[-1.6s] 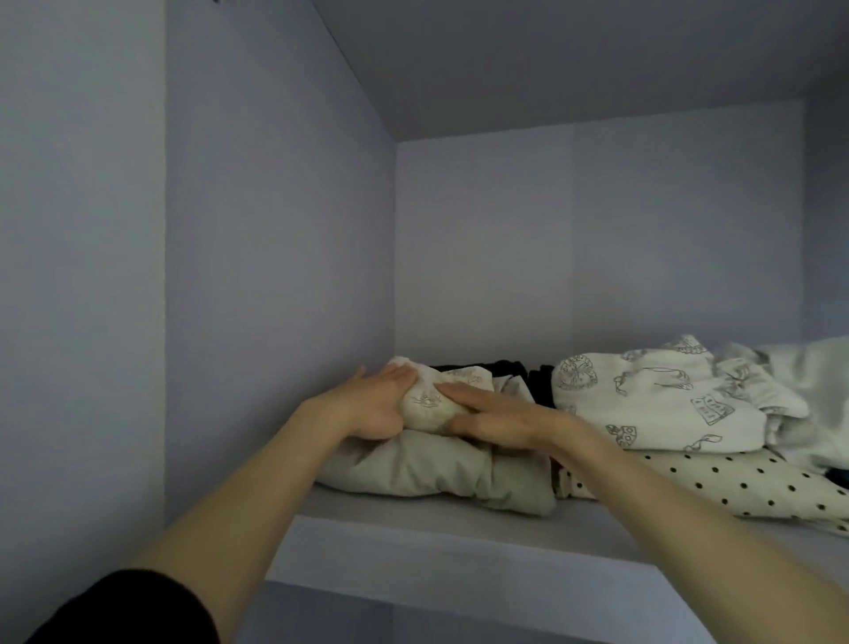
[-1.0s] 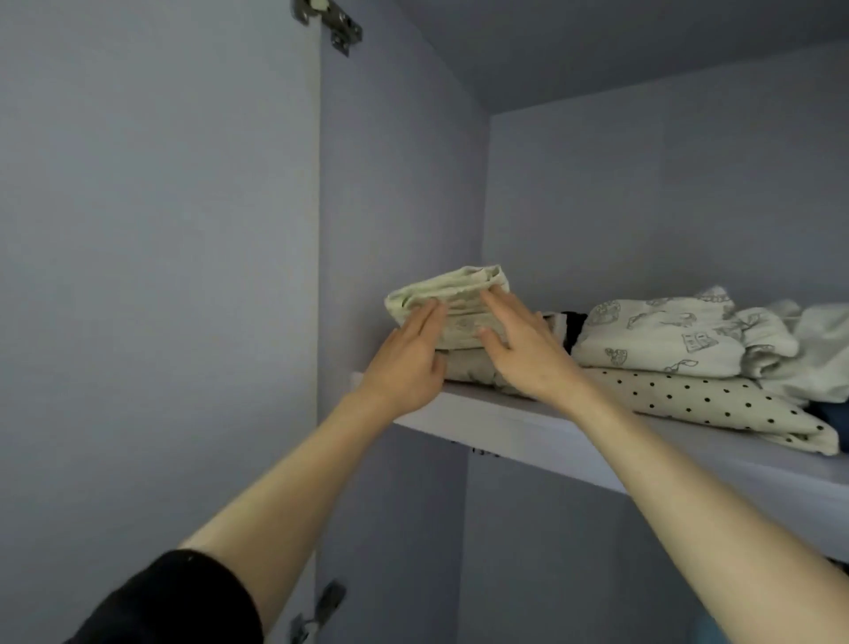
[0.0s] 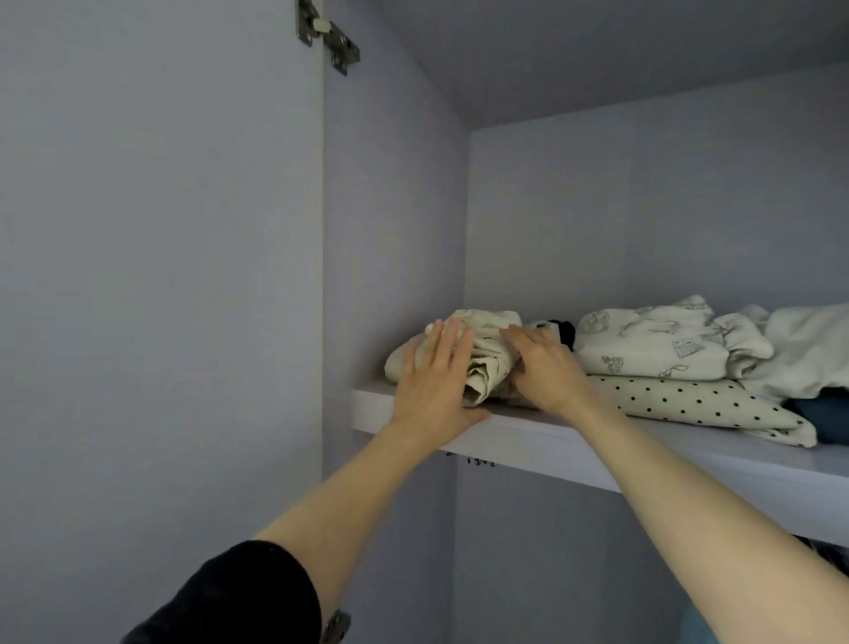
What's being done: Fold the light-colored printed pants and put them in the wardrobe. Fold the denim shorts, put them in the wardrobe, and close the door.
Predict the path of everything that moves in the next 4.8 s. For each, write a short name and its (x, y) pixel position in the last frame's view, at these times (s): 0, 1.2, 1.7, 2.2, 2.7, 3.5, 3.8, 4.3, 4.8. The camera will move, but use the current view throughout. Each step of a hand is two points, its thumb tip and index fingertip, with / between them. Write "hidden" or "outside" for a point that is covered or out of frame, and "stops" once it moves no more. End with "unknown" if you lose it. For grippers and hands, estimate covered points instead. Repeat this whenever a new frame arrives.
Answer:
light-colored printed pants: (480, 348) (504, 330) (515, 275) (498, 328) hidden hidden hidden hidden hidden
left hand: (487, 406)/(465, 317) (472, 361)/(485, 311) (460, 299)/(470, 257) (416, 376)/(433, 330) outside unknown
right hand: (519, 366)/(500, 322) (516, 333)/(510, 325) (535, 296)/(523, 279) (480, 376)/(465, 341) outside unknown

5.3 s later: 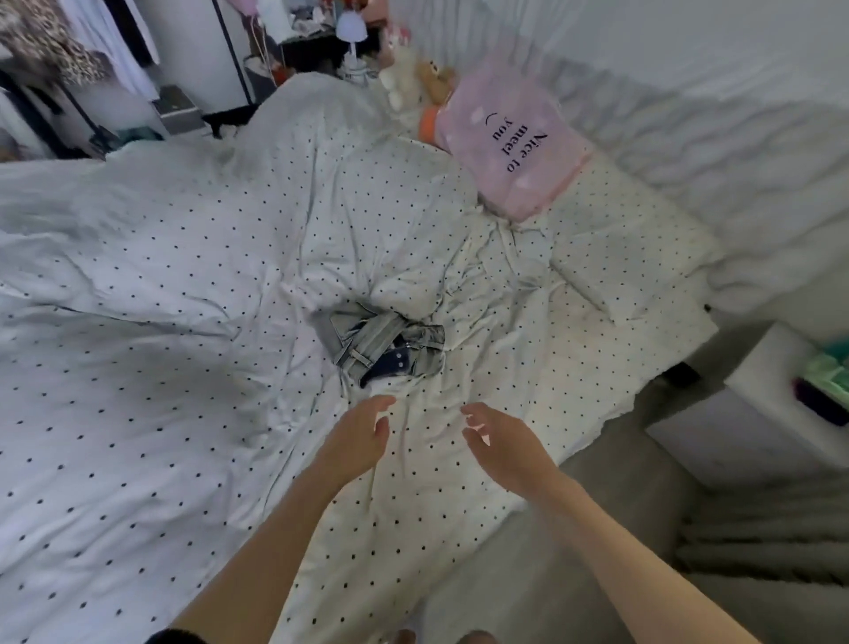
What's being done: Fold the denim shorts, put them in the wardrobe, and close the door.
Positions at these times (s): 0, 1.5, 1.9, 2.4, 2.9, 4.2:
denim shorts: (381, 344) (396, 339) (389, 368) (388, 374) (387, 374) (414, 353)
left hand: (384, 418)/(394, 398) (296, 317)/(298, 323) (333, 415)/(314, 422) (339, 448)/(338, 448) (331, 413)/(330, 415) (392, 398)/(408, 360)
right hand: (467, 425)/(457, 406) (410, 273)/(418, 275) (418, 360)/(409, 341) (452, 389)/(438, 382) (398, 408)/(382, 392) (451, 355)/(437, 333)

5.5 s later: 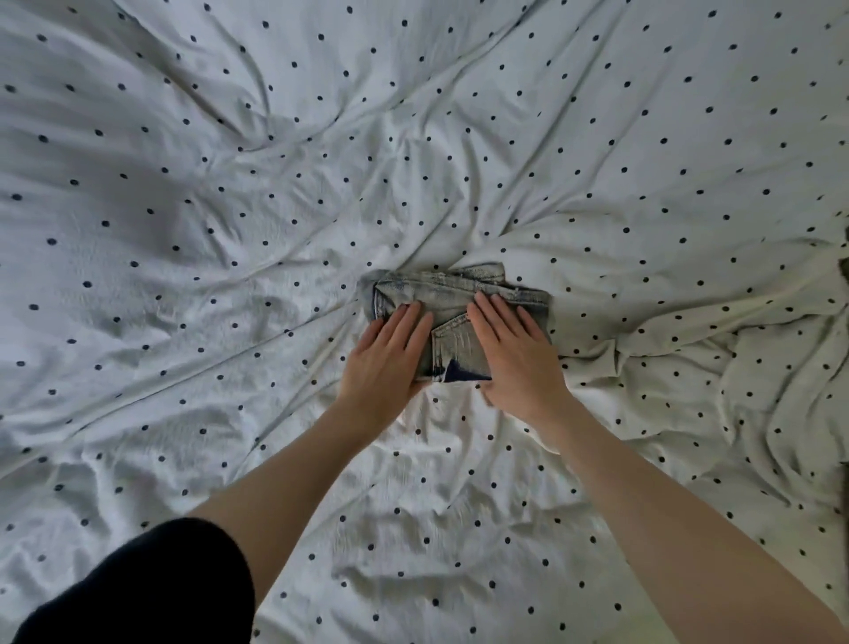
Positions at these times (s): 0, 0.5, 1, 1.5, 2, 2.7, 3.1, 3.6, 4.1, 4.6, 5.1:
denim shorts: (455, 325) (360, 466) hidden hidden hidden hidden hidden hidden hidden hidden hidden
left hand: (432, 371)/(426, 304) (315, 508)/(324, 462) unknown
right hand: (478, 372)/(472, 295) (424, 536)/(408, 464) unknown

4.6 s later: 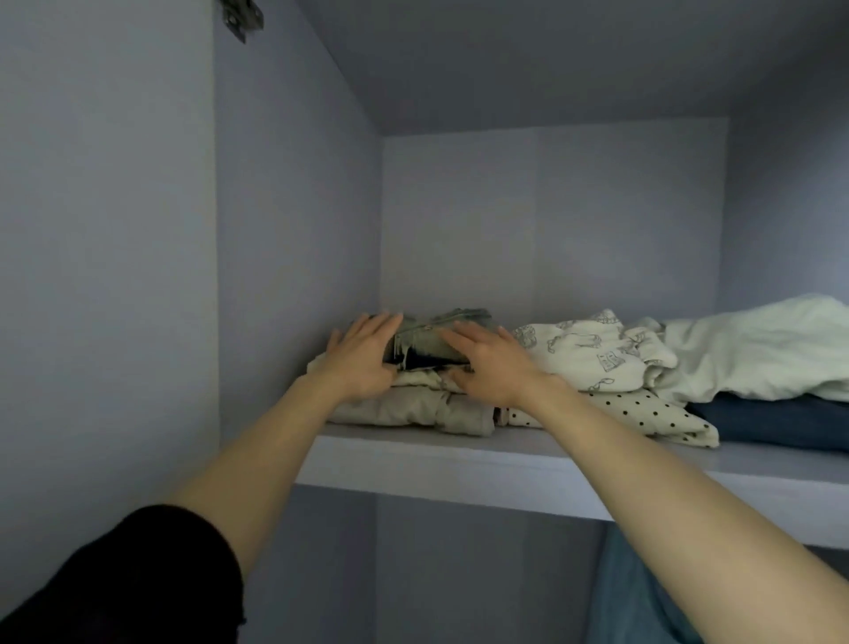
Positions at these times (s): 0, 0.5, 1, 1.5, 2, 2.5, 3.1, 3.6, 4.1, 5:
denim shorts: (431, 340) (405, 356) (405, 356) (405, 356) (405, 356) hidden hidden hidden hidden hidden
wardrobe door with black handle: (106, 305) (106, 305) (106, 305) (76, 620) outside (374, 536) (369, 476) (404, 599) stops
left hand: (390, 366)/(397, 308) (359, 524)/(381, 427) unknown
right hand: (447, 369)/(440, 322) (466, 531)/(455, 442) unknown

